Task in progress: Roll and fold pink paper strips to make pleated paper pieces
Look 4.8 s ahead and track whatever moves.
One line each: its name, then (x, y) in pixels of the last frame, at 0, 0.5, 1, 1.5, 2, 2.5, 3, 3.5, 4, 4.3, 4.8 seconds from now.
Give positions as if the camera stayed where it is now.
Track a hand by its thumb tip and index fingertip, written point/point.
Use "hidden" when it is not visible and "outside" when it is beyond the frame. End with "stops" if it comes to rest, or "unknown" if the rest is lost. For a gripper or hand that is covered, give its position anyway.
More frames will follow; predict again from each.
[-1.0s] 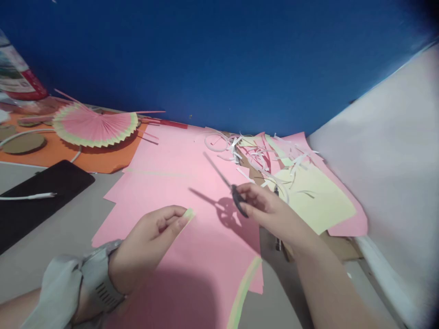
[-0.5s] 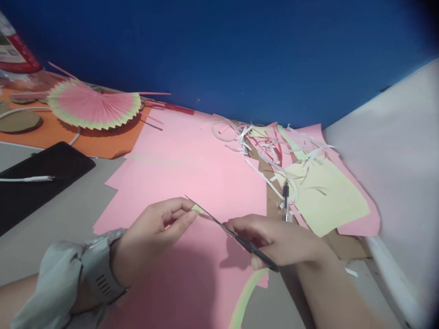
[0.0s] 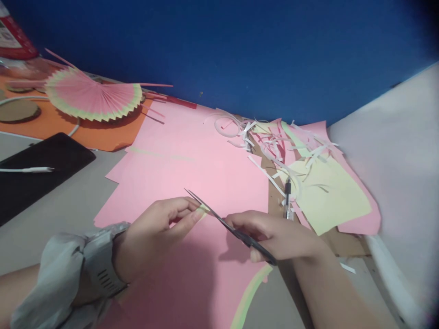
black-handled scissors: (232, 229) (229, 226) (228, 225) (228, 225) (226, 223) (225, 221) (225, 221) (223, 220) (225, 219) (235, 196) (261, 167)
pink paper sheet with green and yellow borders: (196, 279) (196, 275) (198, 273) (197, 272) (197, 270) (197, 273) (197, 273) (196, 272) (196, 271) (196, 271) (194, 267)
right hand: (249, 262)/(227, 241) (234, 256)/(228, 242) (232, 255)/(243, 243) (229, 250)/(241, 243) (229, 247)/(235, 244) (227, 245)/(240, 243) (225, 246)/(242, 241) (223, 243)/(240, 241) (227, 239)/(235, 245) (246, 214)/(233, 220) (252, 185)/(247, 182)

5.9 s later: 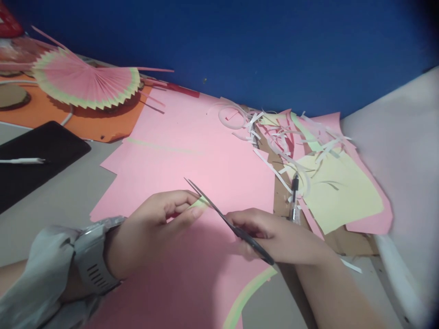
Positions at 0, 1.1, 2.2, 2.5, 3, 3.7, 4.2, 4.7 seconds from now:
black-handled scissors: (230, 225) (251, 178) (302, 158) stops
pink paper sheet with green and yellow borders: (194, 276) (196, 272) (199, 268) (201, 268) (201, 257) (220, 191) (226, 181) (228, 181)
left hand: (206, 204)/(182, 225) (206, 204)/(197, 222) (208, 205)/(209, 191) (209, 218)/(191, 224) (191, 183)/(184, 204) (185, 177)/(192, 169) (187, 178)/(181, 158) (184, 168)/(182, 183)
right hand: (227, 249)/(241, 246) (245, 194)/(242, 198) (225, 209)/(229, 221) (224, 216)/(237, 227) (229, 230)/(245, 228) (261, 173)/(249, 185) (267, 170)/(253, 171) (275, 164)/(273, 145)

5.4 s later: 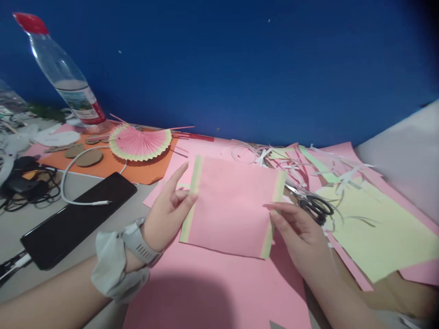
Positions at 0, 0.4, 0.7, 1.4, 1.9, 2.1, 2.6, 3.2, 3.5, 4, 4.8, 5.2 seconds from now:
pink paper sheet with green and yellow borders: (232, 208) (234, 216) (239, 215) (242, 206) (239, 207) (241, 206) (240, 209) (241, 217) (234, 236) (252, 308) (248, 296) (249, 299)
left hand: (199, 194)/(187, 165) (200, 200)/(198, 172) (204, 202)/(194, 168) (209, 209)/(206, 194) (208, 208)/(206, 201) (207, 208)/(206, 199) (208, 211)/(208, 197) (207, 211)/(206, 206) (199, 203)/(196, 197) (229, 238)/(227, 220) (234, 240)/(211, 247) (232, 239)/(210, 248)
right hand: (272, 212)/(266, 205) (268, 216)/(266, 203) (273, 213)/(272, 196) (271, 214)/(269, 197) (277, 213)/(272, 201) (276, 216)/(273, 196) (277, 216)/(273, 201) (282, 218)/(279, 217) (274, 225)/(270, 214) (253, 284)/(236, 226) (251, 231)/(252, 236) (243, 232)/(250, 237)

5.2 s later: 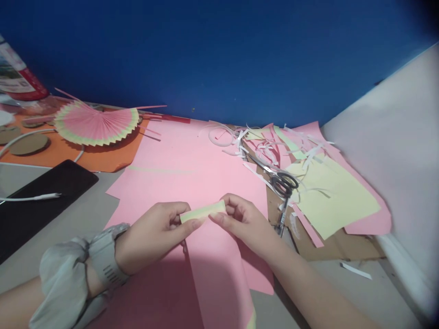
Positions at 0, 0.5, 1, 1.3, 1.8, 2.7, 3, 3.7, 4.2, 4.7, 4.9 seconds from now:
left hand: (203, 219)/(181, 231) (201, 217)/(180, 229) (200, 217)/(180, 227) (199, 214)/(178, 226) (199, 216)/(178, 228) (197, 210)/(181, 226) (196, 210)/(181, 226) (197, 213)/(188, 225) (197, 210)/(191, 221) stops
right hand: (214, 212)/(221, 215) (220, 203)/(230, 218) (217, 208)/(230, 217) (219, 207)/(229, 218) (219, 205)/(225, 215) (226, 200)/(231, 214) (227, 199)/(232, 214) (218, 207)/(222, 217) (220, 204)/(227, 215) stops

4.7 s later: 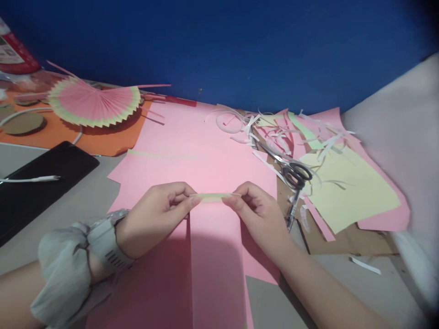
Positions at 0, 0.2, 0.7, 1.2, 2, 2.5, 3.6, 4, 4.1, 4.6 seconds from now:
pink paper sheet with green and yellow borders: (217, 263) (218, 264) (215, 264) (210, 257) (205, 253) (213, 248) (211, 218) (213, 222) (214, 222) (219, 211)
left hand: (202, 196)/(195, 210) (203, 197)/(195, 210) (204, 197)/(193, 209) (200, 193)/(191, 205) (190, 191)/(190, 193) (190, 184)/(186, 193) (178, 171)/(174, 183) (177, 171)/(174, 182) (179, 171)/(177, 181) (201, 198)/(188, 216)
right hand: (227, 195)/(236, 206) (227, 195)/(237, 206) (235, 189)/(242, 207) (233, 193)/(247, 211) (228, 198)/(230, 216) (229, 194)/(247, 212) (227, 197)/(237, 210) (227, 195)/(237, 208) (229, 194)/(239, 207) (237, 191)/(247, 205)

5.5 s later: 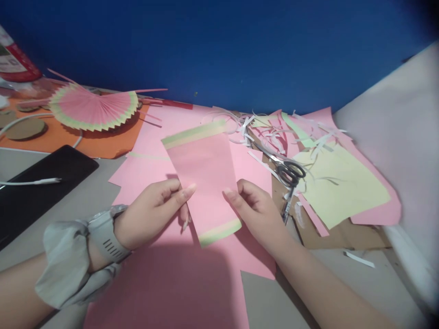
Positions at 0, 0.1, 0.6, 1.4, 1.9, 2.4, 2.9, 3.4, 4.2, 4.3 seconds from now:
pink paper sheet with green and yellow borders: (207, 185) (207, 185) (206, 184) (203, 171) (197, 159) (197, 161) (202, 156) (201, 158) stops
left hand: (194, 193)/(187, 216) (194, 193)/(188, 216) (195, 195)/(188, 217) (200, 199)/(187, 226) (197, 190)/(186, 215) (198, 190)/(186, 217) (201, 199)/(192, 220) (198, 202)/(183, 224) (195, 206)/(187, 225) (195, 207)/(186, 224)

